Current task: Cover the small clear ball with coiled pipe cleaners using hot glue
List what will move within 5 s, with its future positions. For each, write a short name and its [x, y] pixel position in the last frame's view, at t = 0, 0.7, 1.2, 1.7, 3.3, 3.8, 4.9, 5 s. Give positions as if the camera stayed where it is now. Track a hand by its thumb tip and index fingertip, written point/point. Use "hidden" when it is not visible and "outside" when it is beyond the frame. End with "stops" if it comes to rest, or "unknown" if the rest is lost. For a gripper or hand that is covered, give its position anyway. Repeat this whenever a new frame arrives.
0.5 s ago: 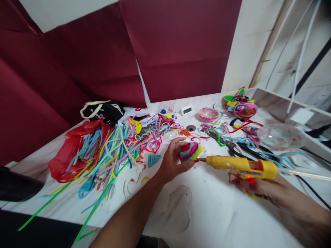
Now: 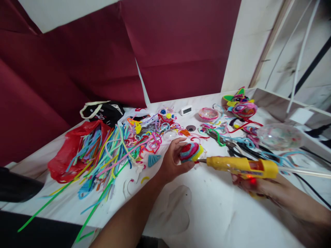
clear ball wrapped in colorful pipe cleaners: [192, 152] [192, 152] [192, 152] [192, 153] [174, 142] [178, 145] [183, 149] [183, 149]
yellow hot glue gun: [246, 170] [247, 171] [247, 172] [246, 172] [221, 176] [212, 185] [211, 189] [211, 189]
left hand: [196, 165]/[186, 141] [196, 165]/[186, 141] [196, 164]/[186, 141] [196, 164]/[186, 142] [178, 148]/[171, 135] [182, 152]/[174, 136] [187, 158]/[179, 139] [187, 158]/[179, 140]

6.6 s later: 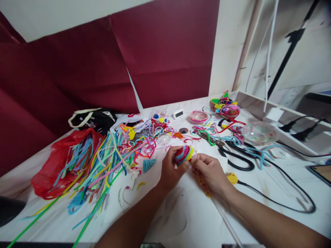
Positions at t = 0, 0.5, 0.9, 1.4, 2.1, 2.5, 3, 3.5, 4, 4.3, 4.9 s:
right hand: [189, 161]/[196, 168] [193, 160]/[197, 165] [193, 161]/[197, 165] [190, 161]/[194, 168] [188, 163]/[193, 169] [187, 162]/[192, 170] [189, 163]/[192, 170] [187, 162]/[193, 170] [187, 159]/[189, 168] [187, 160]/[190, 170] [190, 165]/[194, 171]

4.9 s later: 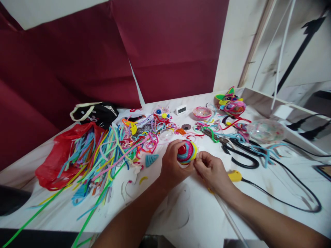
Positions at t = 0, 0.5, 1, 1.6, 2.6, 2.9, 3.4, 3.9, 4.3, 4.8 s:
right hand: [194, 161]/[198, 167] [193, 158]/[195, 166] [192, 160]/[193, 167] [194, 159]/[196, 168] [196, 159]/[200, 171] [196, 160]/[201, 171] [194, 154]/[196, 169] stops

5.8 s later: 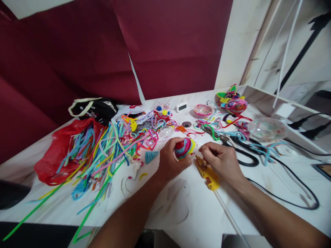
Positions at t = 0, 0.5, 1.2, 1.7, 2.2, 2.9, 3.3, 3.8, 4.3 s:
clear ball wrapped in colorful pipe cleaners: [185, 149] [184, 147] [191, 153] [192, 148] [191, 149] [187, 144] [176, 140] [174, 140] [178, 142]
left hand: [187, 155]/[185, 141] [185, 151]/[183, 141] [194, 155]/[190, 144] [193, 150]/[191, 144] [194, 152]/[190, 144] [180, 150]/[183, 136] [178, 141]/[177, 133] [179, 141]/[180, 139] [177, 145]/[175, 135]
right hand: [203, 150]/[201, 157] [212, 142]/[207, 142] [201, 152]/[192, 146] [203, 149]/[197, 141] [202, 151]/[197, 142] [197, 151]/[195, 140] [203, 152]/[196, 150] [211, 141]/[206, 139] [187, 158]/[190, 151]

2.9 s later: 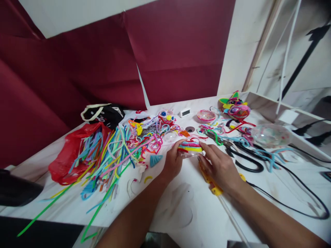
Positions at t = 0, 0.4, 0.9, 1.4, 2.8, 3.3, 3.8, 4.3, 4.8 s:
clear ball wrapped in colorful pipe cleaners: [190, 148] [180, 144] [178, 144] [182, 146] [186, 147] [188, 148] [192, 163] [191, 161] [187, 147]
light blue pipe cleaner: hidden hidden hidden hidden hidden hidden hidden [161, 118] [182, 107]
left hand: [184, 153]/[187, 141] [182, 145]/[182, 137] [183, 145]/[184, 143] [181, 149]/[179, 139] [176, 147]/[181, 140] [178, 149]/[185, 140] [183, 167]/[184, 155] [182, 165]/[184, 151] [177, 151]/[183, 140]
right hand: [200, 155]/[198, 144] [207, 156]/[199, 154] [214, 145]/[209, 144] [190, 161]/[194, 155] [207, 150]/[208, 153] [193, 139]/[193, 136] [171, 132]/[170, 129] [162, 123]/[162, 121] [185, 112]/[190, 108]

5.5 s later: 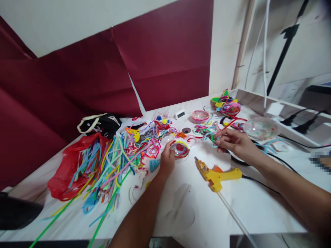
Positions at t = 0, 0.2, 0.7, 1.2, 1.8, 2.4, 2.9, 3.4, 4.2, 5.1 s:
clear ball wrapped in colorful pipe cleaners: [179, 149] [178, 150] [172, 146] [184, 164] stops
light blue pipe cleaner: [208, 135] [211, 135] [210, 137] [208, 140] [204, 147] [205, 158] [201, 157] [200, 158] [195, 151] hidden
left hand: [172, 149]/[175, 141] [170, 148]/[172, 142] [164, 147]/[166, 139] [178, 175]/[185, 160] [193, 160]/[191, 151] [188, 156]/[190, 158] [181, 158]/[181, 163] [175, 156]/[174, 160] [172, 151]/[175, 151] [174, 150]/[173, 143]
right hand: [215, 143]/[215, 139] [219, 142]/[218, 139] [218, 144]/[217, 141] [216, 148]/[213, 145] [215, 156]/[214, 149] [220, 162]/[214, 161] [224, 158]/[218, 157] [227, 164]/[220, 159] [217, 153]/[214, 153] [221, 143]/[216, 142]

